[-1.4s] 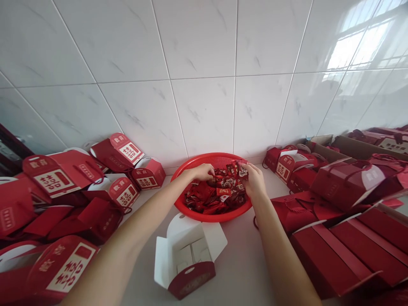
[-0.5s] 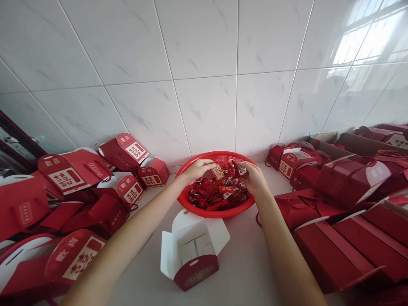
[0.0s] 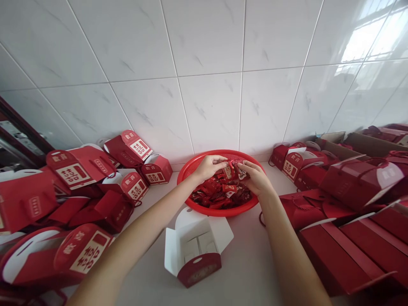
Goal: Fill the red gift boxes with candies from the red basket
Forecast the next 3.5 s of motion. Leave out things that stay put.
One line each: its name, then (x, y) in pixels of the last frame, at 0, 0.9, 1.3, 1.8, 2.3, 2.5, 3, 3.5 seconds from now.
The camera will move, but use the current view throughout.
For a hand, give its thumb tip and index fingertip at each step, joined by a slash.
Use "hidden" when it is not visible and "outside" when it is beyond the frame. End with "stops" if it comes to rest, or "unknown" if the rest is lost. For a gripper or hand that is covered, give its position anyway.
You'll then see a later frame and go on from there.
small dark red gift box with white lining: (198, 252) (198, 252) (198, 252) (198, 252) (198, 252) (198, 252) (198, 261) (198, 258)
bunch of red wrapped candies: (238, 172) (239, 169) (237, 171) (213, 187) (211, 189) (201, 201) (209, 220) (196, 240)
bright red wrapped candy: hidden (224, 185) (205, 216) (183, 264) (180, 266) (180, 266) hidden hidden
left hand: (232, 164)/(230, 162) (227, 193)/(227, 189) (203, 208)/(208, 205) (183, 249)/(200, 258) (195, 234)/(204, 219) (195, 213)/(201, 191) (196, 270)/(192, 244) (189, 299)/(193, 211)
right hand: (236, 163)/(239, 165) (240, 159)/(240, 161) (234, 158)/(233, 159) (203, 176)/(205, 184) (201, 179)/(206, 185) (202, 182)/(203, 190) (209, 202)/(219, 210) (192, 223)/(206, 228)

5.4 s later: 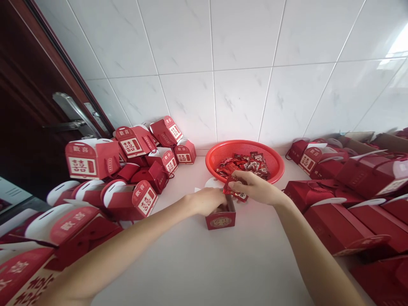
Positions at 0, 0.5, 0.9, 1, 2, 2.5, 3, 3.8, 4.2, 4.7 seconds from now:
small dark red gift box with white lining: (220, 212) (219, 212) (217, 213) (218, 214) (226, 217) (225, 216) (225, 215) (226, 216) (226, 215) (231, 222)
bunch of red wrapped candies: (235, 190) (232, 185) (226, 189) (224, 192) (232, 200) (228, 209) (227, 212) (227, 211) (227, 210) (234, 212)
left hand: (216, 211)/(220, 215) (221, 209)/(215, 215) (222, 228)/(212, 220) unknown
right hand: (227, 184)/(238, 188) (226, 176)/(235, 183) (220, 181)/(227, 185) (218, 187)/(226, 186) (233, 200)/(221, 190) (229, 209)/(222, 211) (235, 209)/(230, 214) unknown

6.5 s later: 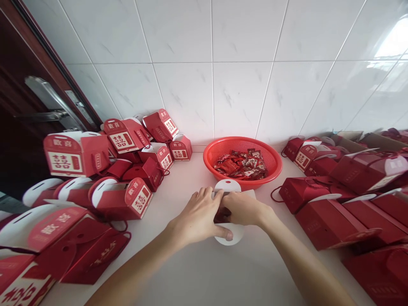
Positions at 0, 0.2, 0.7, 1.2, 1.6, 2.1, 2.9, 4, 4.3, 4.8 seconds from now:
left hand: (231, 239)/(225, 202) (232, 238)/(226, 201) (233, 239)/(227, 199) (234, 240)/(227, 199) (233, 239)/(227, 198) (233, 237)/(227, 199) (232, 236)/(229, 197) (223, 205)/(223, 190) (217, 202)/(212, 183) (223, 218)/(214, 186)

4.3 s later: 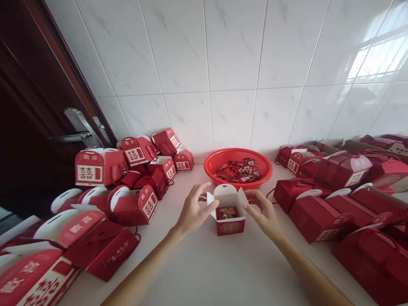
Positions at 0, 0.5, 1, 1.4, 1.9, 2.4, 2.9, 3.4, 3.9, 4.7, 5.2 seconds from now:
left hand: (217, 200)/(213, 185) (223, 214)/(215, 189) (227, 219)/(223, 195) (226, 216)/(224, 198) (226, 217)/(226, 200) (222, 217)/(224, 202) (219, 217)/(220, 199) (221, 213)/(224, 210) (226, 216)/(226, 216) (222, 213)/(225, 208) (229, 222)/(231, 211)
right hand: (242, 202)/(242, 196) (236, 210)/(234, 199) (235, 214)/(232, 201) (235, 214)/(231, 202) (235, 214)/(232, 204) (238, 216)/(231, 204) (240, 206)/(234, 199) (235, 205)/(233, 201) (238, 200)/(242, 204) (234, 210)/(233, 204) (240, 205)/(238, 200)

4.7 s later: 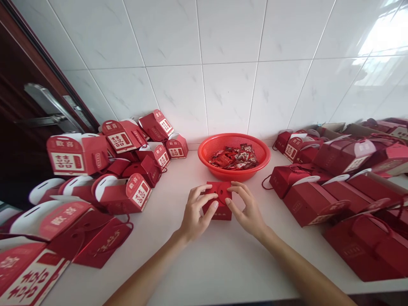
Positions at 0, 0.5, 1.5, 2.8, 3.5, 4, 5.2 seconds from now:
small dark red gift box with white lining: (219, 201) (229, 202) (229, 203) (231, 202) (230, 202) (231, 203) (236, 205)
left hand: (215, 201)/(219, 196) (222, 210)/(225, 199) (228, 213)/(224, 196) (227, 213)/(221, 191) (231, 219)/(219, 189) (234, 223)/(222, 191) (232, 224)/(224, 192)
right hand: (228, 198)/(227, 192) (234, 193)/(232, 189) (230, 197)/(229, 194) (228, 198)/(232, 192) (228, 198)/(232, 195) (237, 193)/(237, 198) (242, 196)/(244, 196)

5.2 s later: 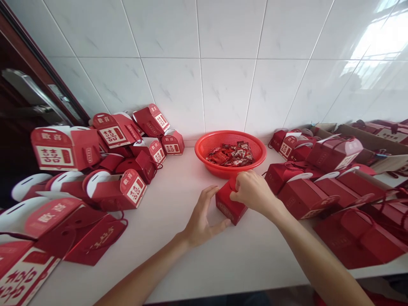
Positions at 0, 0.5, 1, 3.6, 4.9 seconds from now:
small dark red gift box with white lining: (233, 201) (245, 193) (300, 137) hidden hidden
small dark red gift box with gold lettering: (91, 239) (91, 239) (91, 239) (91, 239) (148, 231)
left hand: (228, 220)/(221, 188) (227, 219)/(220, 189) (227, 220)/(223, 193) (209, 202)/(211, 192) (138, 226)/(139, 206)
right hand: (239, 192)/(241, 192) (254, 185)/(258, 187) (305, 116)/(315, 117) (183, 265)/(197, 262) (185, 250)/(192, 252)

